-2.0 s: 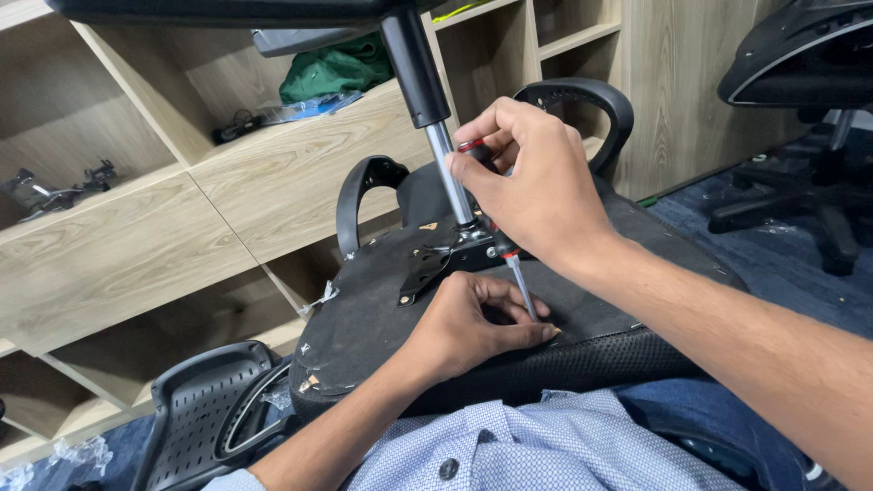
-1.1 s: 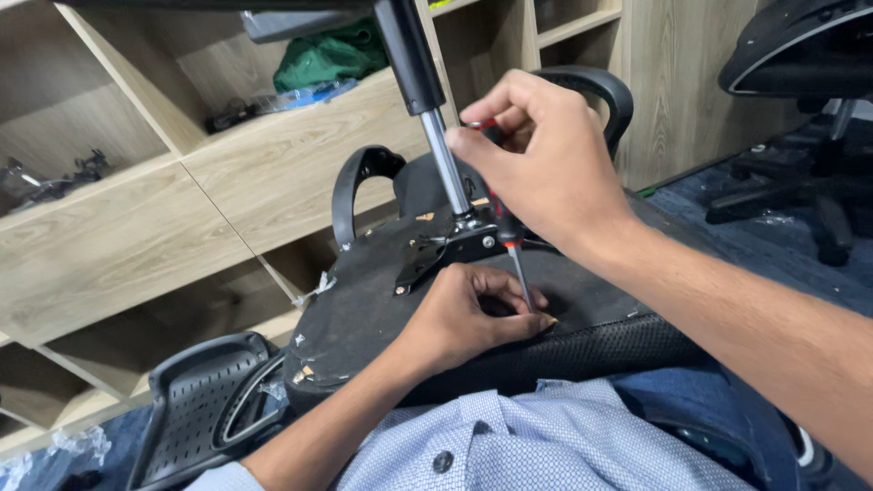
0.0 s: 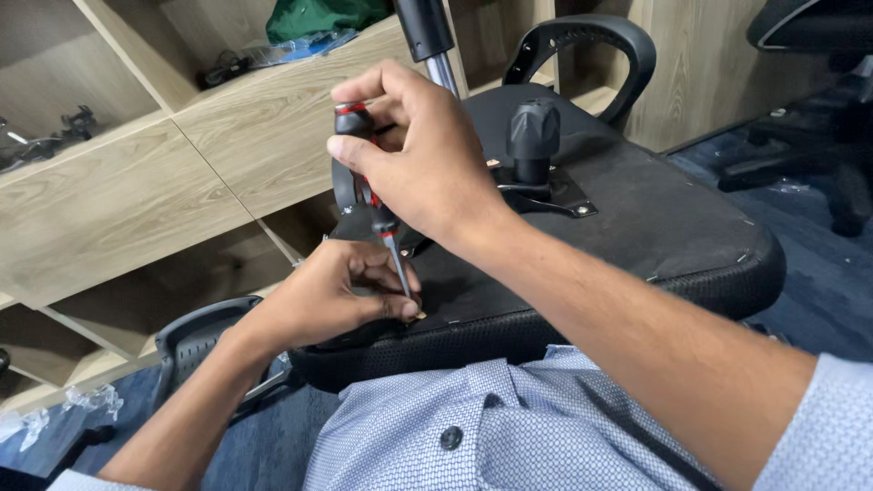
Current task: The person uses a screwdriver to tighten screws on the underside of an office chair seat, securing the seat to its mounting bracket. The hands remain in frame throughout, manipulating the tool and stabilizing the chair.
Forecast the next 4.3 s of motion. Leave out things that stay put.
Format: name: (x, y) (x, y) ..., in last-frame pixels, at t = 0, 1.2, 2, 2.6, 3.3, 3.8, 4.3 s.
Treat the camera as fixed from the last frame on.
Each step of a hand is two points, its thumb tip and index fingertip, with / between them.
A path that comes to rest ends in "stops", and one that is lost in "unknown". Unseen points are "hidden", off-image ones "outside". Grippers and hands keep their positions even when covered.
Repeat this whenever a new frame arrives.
red and black screwdriver: (379, 209) (369, 216) stops
upturned black office chair: (525, 218) (509, 207) stops
left hand: (406, 311)/(412, 296) (416, 320)/(412, 308) (421, 323)/(408, 316) stops
right hand: (333, 142)/(343, 98) (303, 156)/(324, 127) (319, 137)/(330, 129) (309, 140)/(318, 128) (310, 132)/(314, 129) (309, 137)/(329, 134) (312, 139)/(332, 129)

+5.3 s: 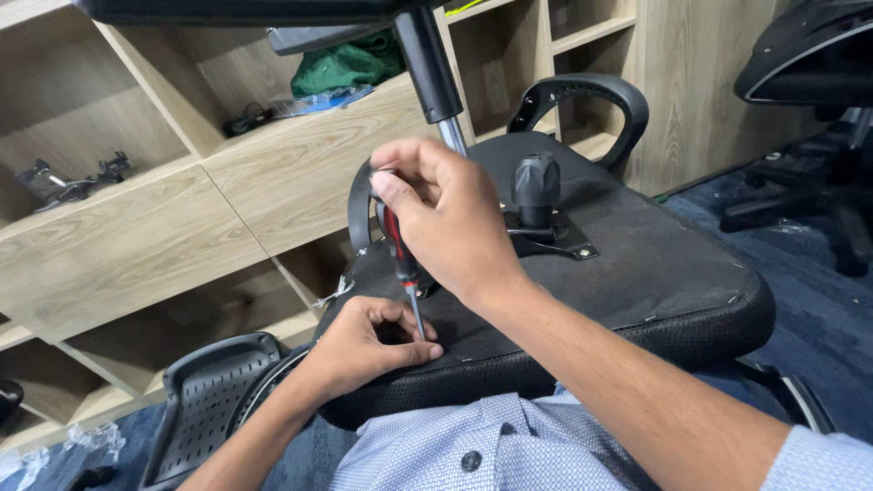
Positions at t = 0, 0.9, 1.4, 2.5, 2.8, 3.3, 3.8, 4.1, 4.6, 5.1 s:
red and black screwdriver: (402, 258) (411, 261) (401, 259) (397, 258) (399, 261) (399, 258) (410, 256) (424, 255) (434, 254) (412, 254)
right hand: (375, 174)/(370, 163) (379, 193)/(395, 183) (369, 196)/(376, 181) (373, 181)/(367, 172) (353, 186)/(368, 174) (365, 183)/(369, 173) (397, 174)/(387, 166) (408, 182)/(415, 172) (429, 183)/(433, 162) (397, 191)/(392, 168)

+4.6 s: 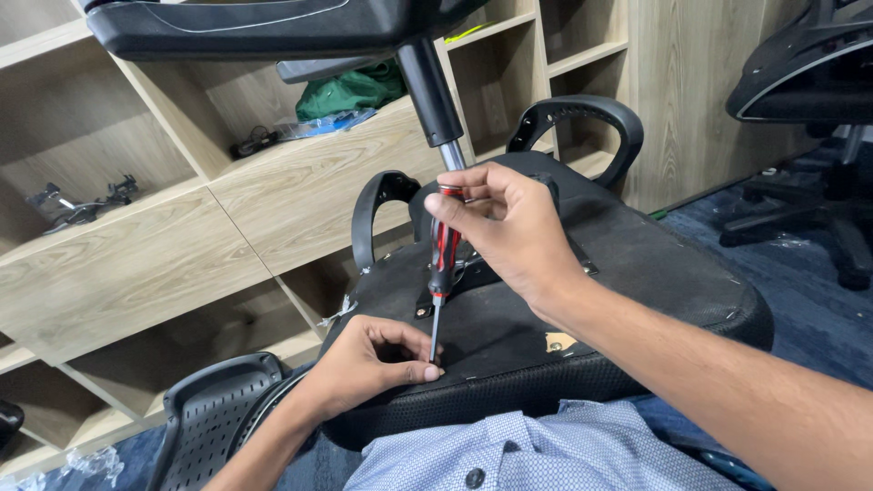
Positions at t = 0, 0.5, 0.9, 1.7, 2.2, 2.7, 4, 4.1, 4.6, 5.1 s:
red and black screwdriver: (442, 273) (422, 274) stops
right hand: (436, 205)/(440, 185) (406, 213)/(400, 192) (433, 197)/(419, 181) (403, 215)/(409, 194) (412, 207)/(403, 194) (415, 202)/(403, 189) (401, 203)/(402, 193) (397, 209)/(405, 200) (421, 191)/(407, 184) (415, 198)/(414, 173)

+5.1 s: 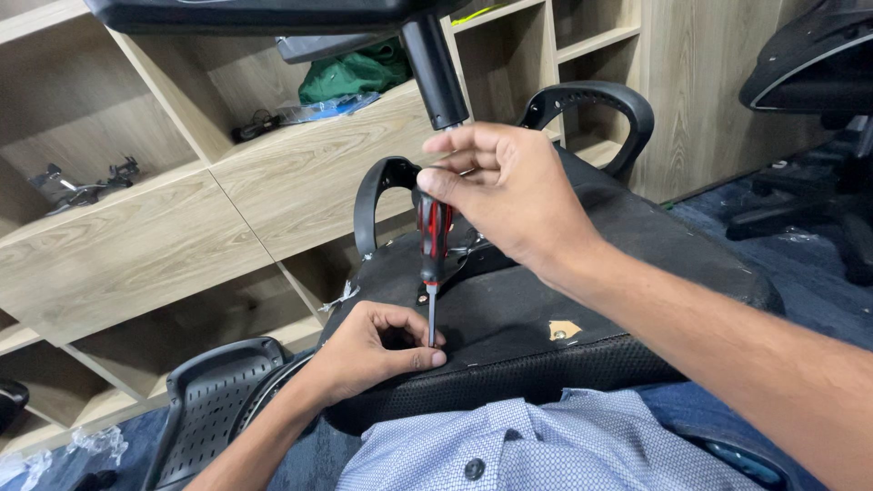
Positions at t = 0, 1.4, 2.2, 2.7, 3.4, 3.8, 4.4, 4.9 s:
right hand: (423, 179)/(422, 155) (427, 178)/(413, 166) (397, 190)/(402, 176) (418, 176)/(409, 166) (409, 191)/(418, 177) (415, 181)/(405, 168) (420, 180)/(415, 163) (425, 176)/(425, 153)

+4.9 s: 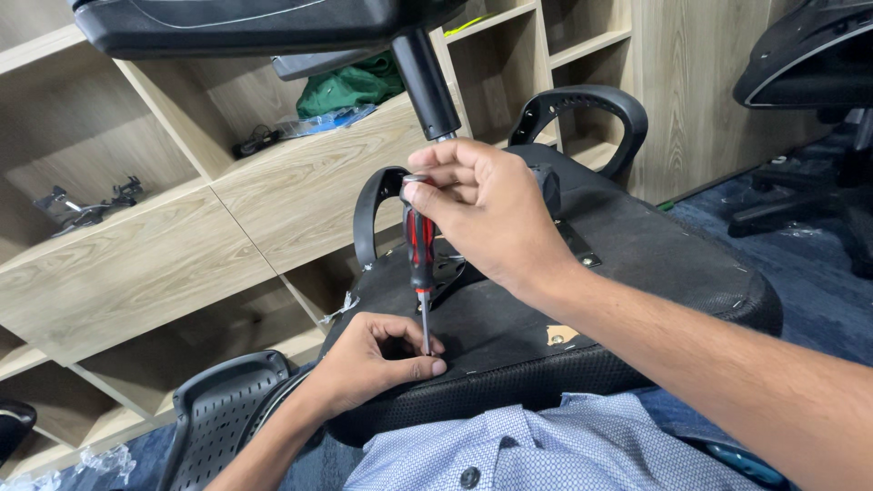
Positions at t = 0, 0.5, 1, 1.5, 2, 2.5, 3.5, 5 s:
right hand: (409, 189)/(409, 167) (415, 188)/(411, 179) (406, 193)/(404, 178) (397, 195)/(399, 183) (389, 198)/(400, 184) (407, 190)/(398, 174) (412, 196)/(414, 183) (407, 193)/(399, 180)

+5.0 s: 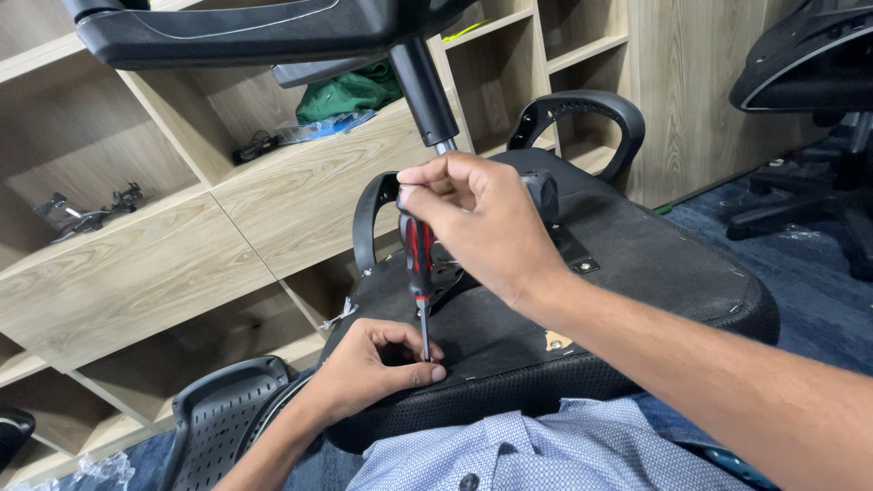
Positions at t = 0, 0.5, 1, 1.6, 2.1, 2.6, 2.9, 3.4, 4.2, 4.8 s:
right hand: (404, 199)/(397, 185) (401, 195)/(394, 184) (402, 199)/(396, 183) (398, 199)/(398, 182) (400, 202)/(410, 194) (386, 209)/(391, 196) (402, 194)/(397, 171) stops

